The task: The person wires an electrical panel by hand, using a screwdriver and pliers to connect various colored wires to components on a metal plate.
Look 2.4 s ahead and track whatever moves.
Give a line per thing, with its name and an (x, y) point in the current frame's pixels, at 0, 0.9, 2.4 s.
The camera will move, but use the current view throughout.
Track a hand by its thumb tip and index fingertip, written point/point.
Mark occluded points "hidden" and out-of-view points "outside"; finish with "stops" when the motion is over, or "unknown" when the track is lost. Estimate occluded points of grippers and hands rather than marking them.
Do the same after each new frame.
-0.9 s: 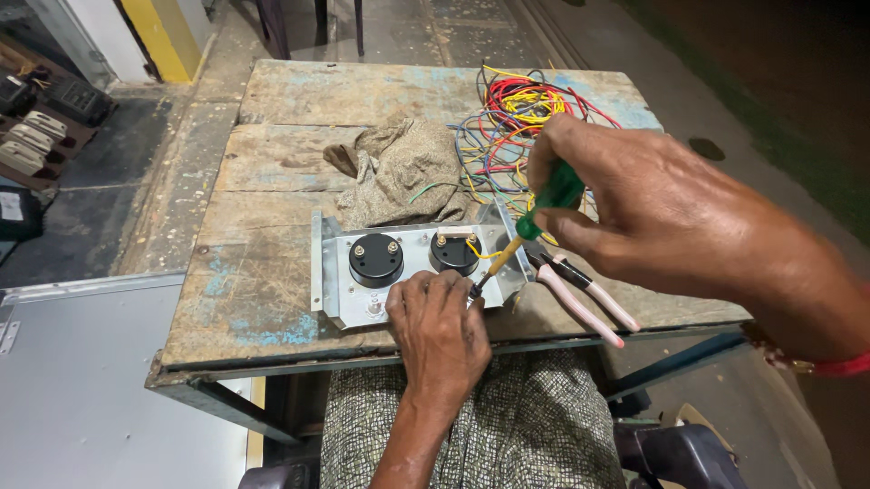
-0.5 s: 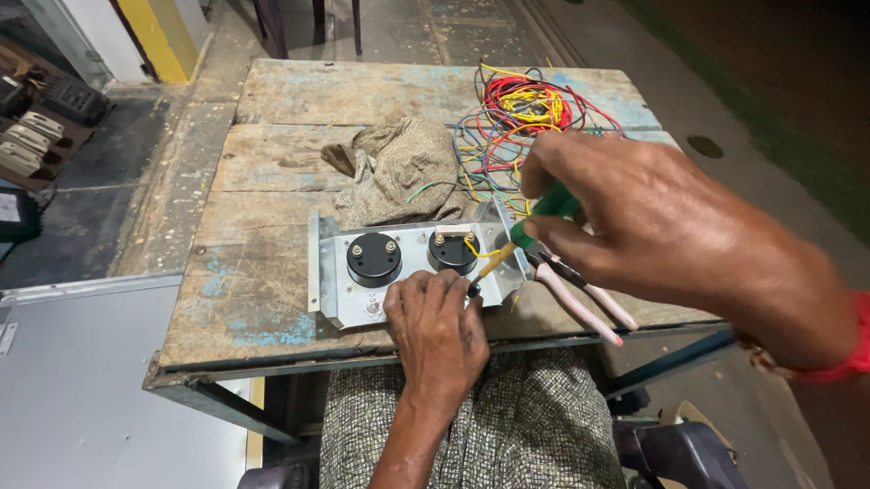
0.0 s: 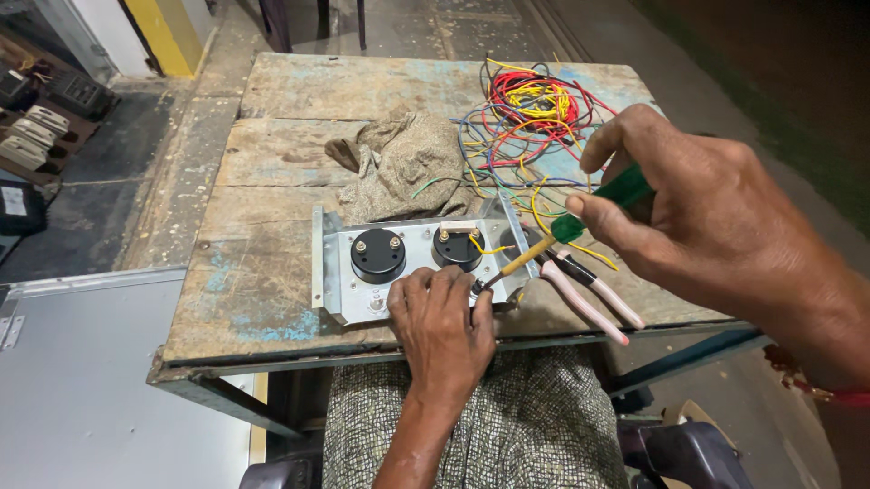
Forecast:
green-handled screwdriver: (564, 230) (713, 199) (585, 370)
metal panel plate with two black meters: (417, 262) (417, 262) (388, 244)
left hand: (487, 300)/(469, 277) (475, 320)/(482, 327) (332, 303)/(343, 268)
right hand: (580, 206)/(601, 165) (767, 127)/(744, 145) (607, 293)/(579, 311)

